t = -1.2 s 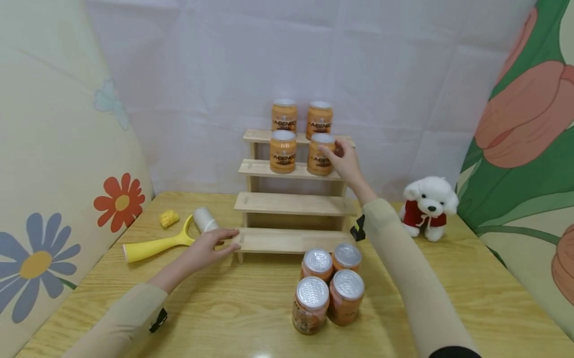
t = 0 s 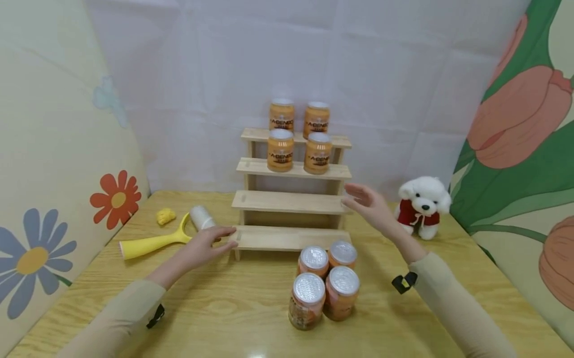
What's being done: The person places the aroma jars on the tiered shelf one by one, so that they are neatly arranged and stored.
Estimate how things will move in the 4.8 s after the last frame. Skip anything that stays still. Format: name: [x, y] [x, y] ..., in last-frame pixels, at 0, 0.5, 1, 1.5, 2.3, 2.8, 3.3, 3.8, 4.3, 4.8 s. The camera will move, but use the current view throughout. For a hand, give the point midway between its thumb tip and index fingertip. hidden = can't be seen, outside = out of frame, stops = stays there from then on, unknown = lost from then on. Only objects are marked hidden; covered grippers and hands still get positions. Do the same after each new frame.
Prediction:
orange aroma jar with silver lid: [341, 259] [341, 259] [341, 258] [353, 260] [356, 259] [364, 261] [366, 251] [353, 229] [326, 206] [301, 193]
right hand: [325, 192] [324, 224] [320, 246] [337, 248] [333, 252] [342, 250] [346, 238] [334, 215] [307, 192] [282, 178]

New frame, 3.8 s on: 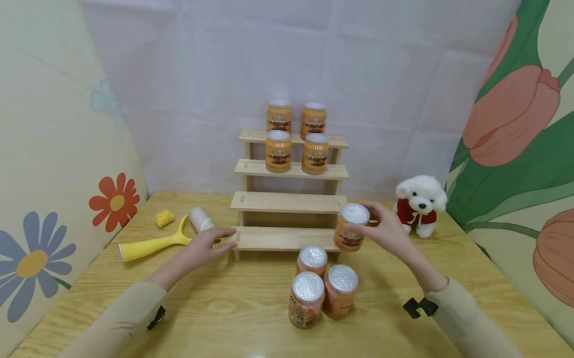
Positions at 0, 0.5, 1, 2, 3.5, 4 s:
orange aroma jar with silver lid: [351, 228] [324, 206] [300, 193] [279, 189] stops
right hand: [332, 214] [305, 192] [280, 178] [260, 177] [267, 181] [289, 214]

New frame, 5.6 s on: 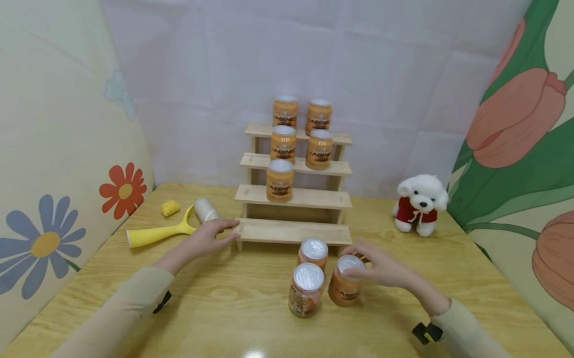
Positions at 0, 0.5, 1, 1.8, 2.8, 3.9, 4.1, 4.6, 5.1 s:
orange aroma jar with silver lid: [346, 280] [348, 278] [348, 276] [345, 218] [323, 188] [320, 184] stops
right hand: [323, 264] [327, 267] [328, 264] [326, 205] [307, 177] [302, 173] [311, 177] [319, 195] [306, 222]

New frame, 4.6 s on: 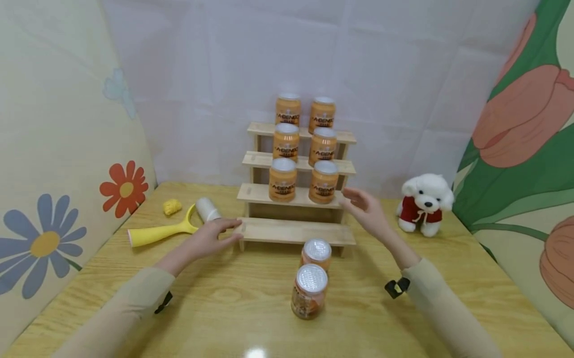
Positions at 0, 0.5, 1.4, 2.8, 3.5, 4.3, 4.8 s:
orange aroma jar with silver lid: [316, 258] [316, 258] [325, 261] [319, 271] [303, 259] [284, 231] [283, 224]
right hand: [323, 195] [309, 222] [302, 249] [295, 260] [282, 247] [263, 217] [264, 211]

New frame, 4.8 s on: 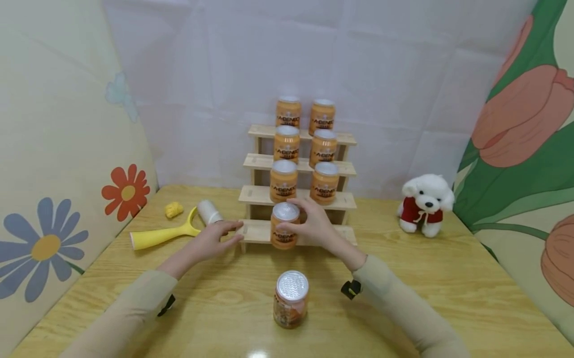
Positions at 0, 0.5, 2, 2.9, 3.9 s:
orange aroma jar with silver lid: [291, 299] [291, 299] [291, 299] [313, 292] [319, 289]
right hand: [265, 213] [261, 209] [269, 268] [282, 272] [291, 274]

